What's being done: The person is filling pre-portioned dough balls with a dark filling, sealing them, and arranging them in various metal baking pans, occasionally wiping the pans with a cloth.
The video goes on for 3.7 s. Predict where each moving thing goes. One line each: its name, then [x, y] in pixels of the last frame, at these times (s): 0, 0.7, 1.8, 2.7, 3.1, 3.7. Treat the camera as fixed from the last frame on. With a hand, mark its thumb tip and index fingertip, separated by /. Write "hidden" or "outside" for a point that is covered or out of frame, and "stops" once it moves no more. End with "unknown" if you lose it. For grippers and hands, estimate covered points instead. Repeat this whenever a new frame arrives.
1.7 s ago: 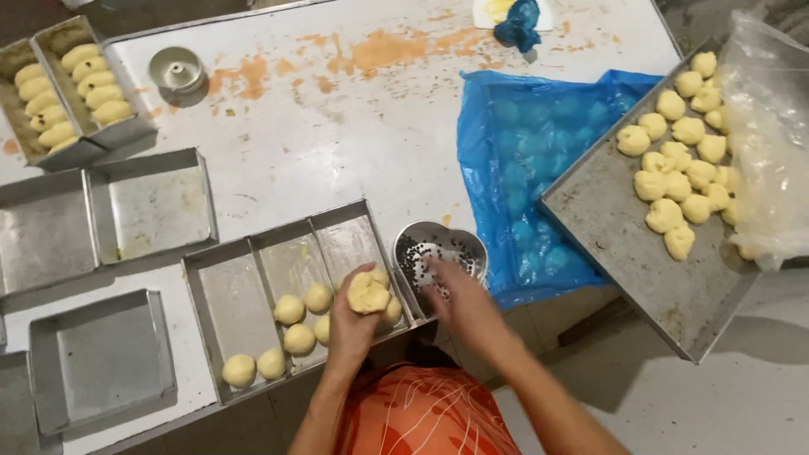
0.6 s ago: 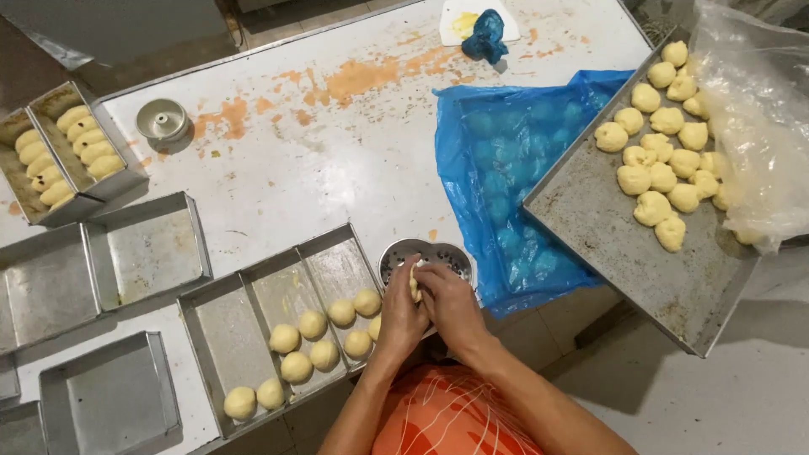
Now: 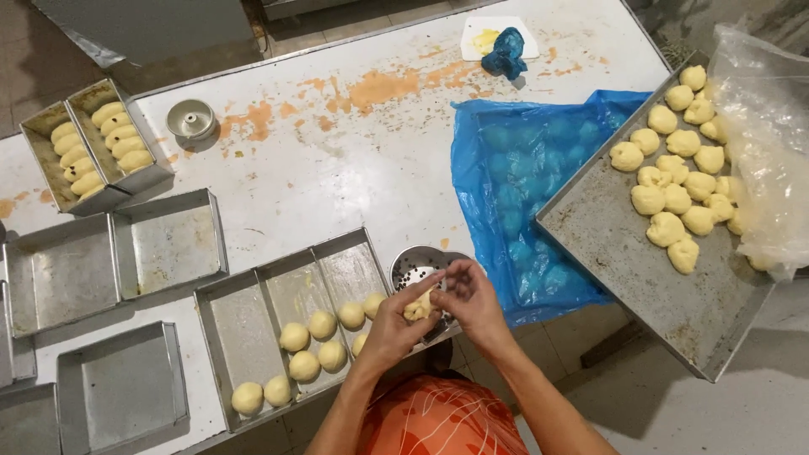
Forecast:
pale yellow dough ball: [421, 303] [401, 306] [288, 384] [309, 395] [350, 397] [383, 437]
left hand: [441, 315]/[441, 266] [394, 316]/[402, 281] [320, 382]/[310, 328] [332, 401]/[331, 370] [346, 434]/[363, 374] outside/[392, 387]
right hand: [428, 292]/[434, 278] [414, 307]/[409, 293] [325, 375]/[296, 377] [334, 394]/[327, 376] [384, 391]/[369, 383] [404, 427]/[390, 414]

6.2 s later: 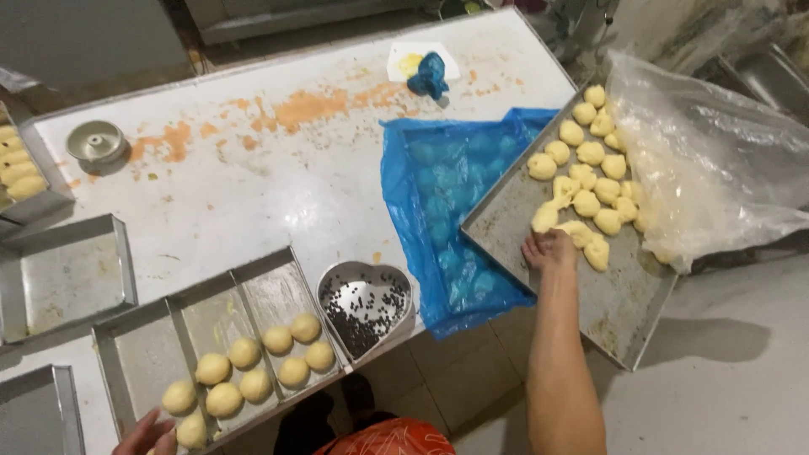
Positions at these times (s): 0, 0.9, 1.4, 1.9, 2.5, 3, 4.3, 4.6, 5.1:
pale yellow dough ball: [546, 217] [428, 236] [242, 424] outside outside [230, 435] [310, 347] [323, 340] [293, 360]
left hand: [172, 433]/[160, 410] [259, 403]/[256, 378] [241, 348]/[288, 354] [208, 373]/[263, 379] [223, 374]/[296, 375] [323, 388]/[311, 360] [359, 325]/[350, 302] [358, 329]/[353, 294] [354, 342]/[338, 309]
right hand: [548, 232]/[545, 233] [431, 230]/[436, 218] [333, 345]/[344, 293] [305, 385]/[290, 364] [321, 420]/[319, 417] [308, 446]/[306, 388] [350, 326]/[340, 309] [358, 318]/[353, 317] [346, 323]/[335, 314]

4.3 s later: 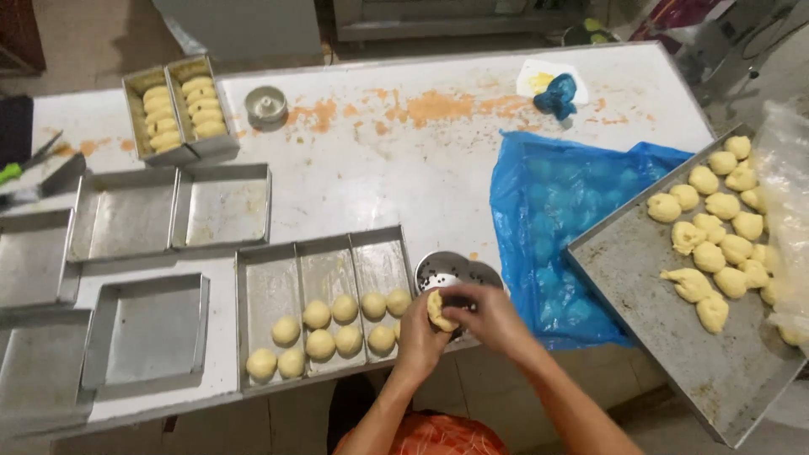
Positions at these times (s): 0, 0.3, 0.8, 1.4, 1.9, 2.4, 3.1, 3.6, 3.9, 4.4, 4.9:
pale yellow dough ball: [439, 311] [448, 309] [424, 315] [428, 326] [426, 331] [401, 322] [370, 374] [345, 386] [355, 388] [323, 421] [286, 422]
left hand: [453, 314]/[449, 291] [449, 318]/[452, 285] [445, 328]/[436, 294] [454, 329]/[449, 299] [459, 342]/[443, 306] [414, 317]/[421, 301] [359, 396]/[392, 331] [370, 376]/[363, 331] [369, 399]/[364, 353] [348, 408]/[358, 369] [314, 409]/[320, 379]
right hand: [445, 313]/[438, 295] [452, 308]/[448, 306] [443, 308]/[434, 298] [453, 306]/[440, 306] [438, 341]/[436, 321] [415, 345]/[416, 315] [400, 362]/[397, 351] [386, 389]/[362, 371] [386, 373]/[383, 349] [360, 402]/[343, 394] [346, 401]/[332, 374]

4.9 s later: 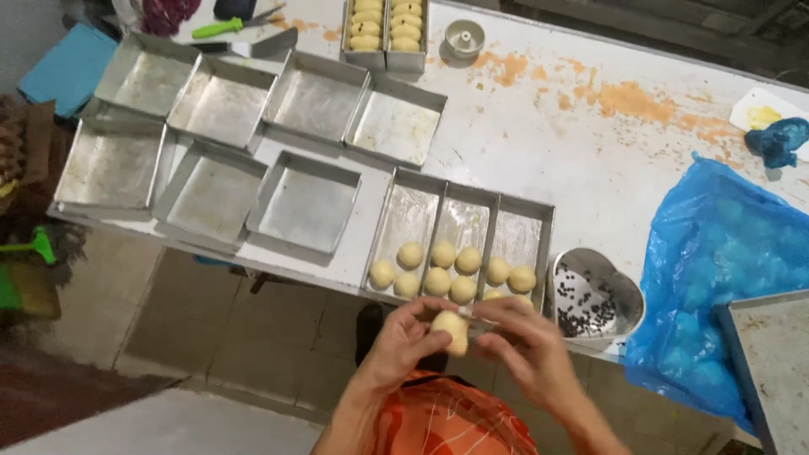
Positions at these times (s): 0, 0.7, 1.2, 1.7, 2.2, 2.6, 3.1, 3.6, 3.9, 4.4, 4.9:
three-compartment metal loaf pan: [460, 243] [460, 243] [460, 243] [460, 243] [460, 243] [452, 259] [432, 255] [507, 251] [557, 240] [536, 166] [510, 164]
pale yellow dough ball: [449, 331] [384, 243] [385, 236] [386, 229] stops
left hand: [450, 333]/[455, 310] [393, 265]/[400, 244] [389, 258]/[391, 249] [378, 286]/[380, 285] [393, 251]/[401, 223] [370, 268]/[358, 276] [360, 267]/[340, 274] [354, 219]/[360, 231] [480, 246]/[473, 251] [529, 215]/[519, 224] [542, 274]/[532, 293]
right hand: [478, 340]/[469, 311] [419, 268]/[426, 240] [411, 256]/[424, 252] [413, 308]/[404, 293] [459, 299]/[460, 286] [471, 326]/[461, 329] [427, 307]/[424, 305] [572, 311]/[574, 307] [635, 230]/[619, 235] [628, 183]/[621, 176] [662, 264]/[644, 263]

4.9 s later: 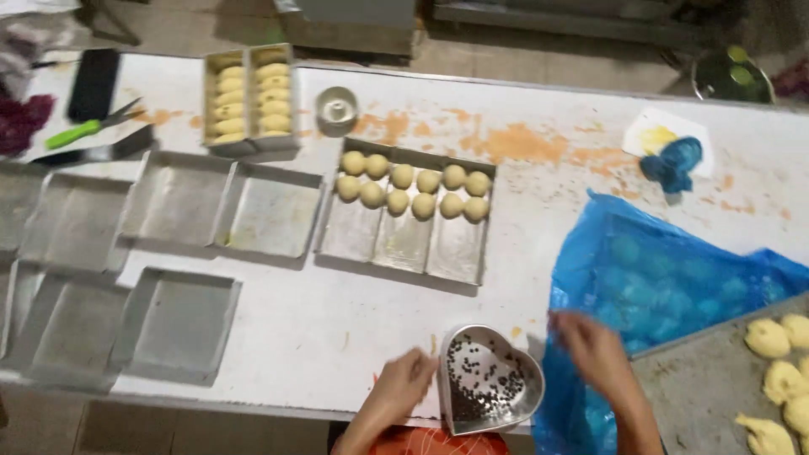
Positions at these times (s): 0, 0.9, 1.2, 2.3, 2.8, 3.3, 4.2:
heart-shaped tin of chocolate chips: [489, 379] [576, 186] [558, 185] stops
left hand: [438, 359]/[433, 379] [391, 378]/[398, 369] [335, 403]/[342, 395] outside outside outside outside
right hand: [564, 323]/[551, 318] [580, 214]/[571, 218] [551, 226]/[552, 235] unknown

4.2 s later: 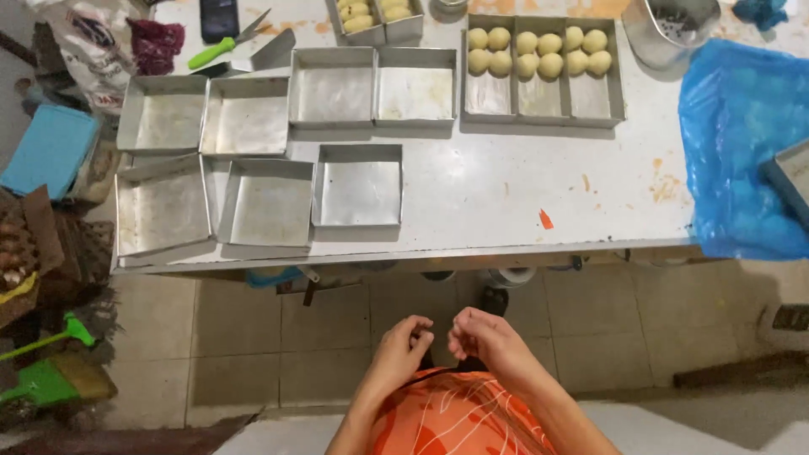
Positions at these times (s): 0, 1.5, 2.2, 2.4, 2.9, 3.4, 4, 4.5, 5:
square metal baking pan: [359, 186] [473, 195] hidden hidden hidden hidden [467, 205] stops
pale yellow dough ball: outside outside outside outside outside outside [698, 166] [643, 167] [591, 181]
left hand: [429, 334]/[432, 327] [508, 244]/[502, 217] [776, 231]/[782, 221] outside outside outside [652, 148]/[670, 173] [600, 138]/[616, 163] [544, 145]/[556, 181]
right hand: [458, 314]/[459, 337] [553, 271]/[549, 277] outside outside outside outside [688, 177]/[679, 176] [646, 166]/[652, 144] [594, 192]/[585, 177]

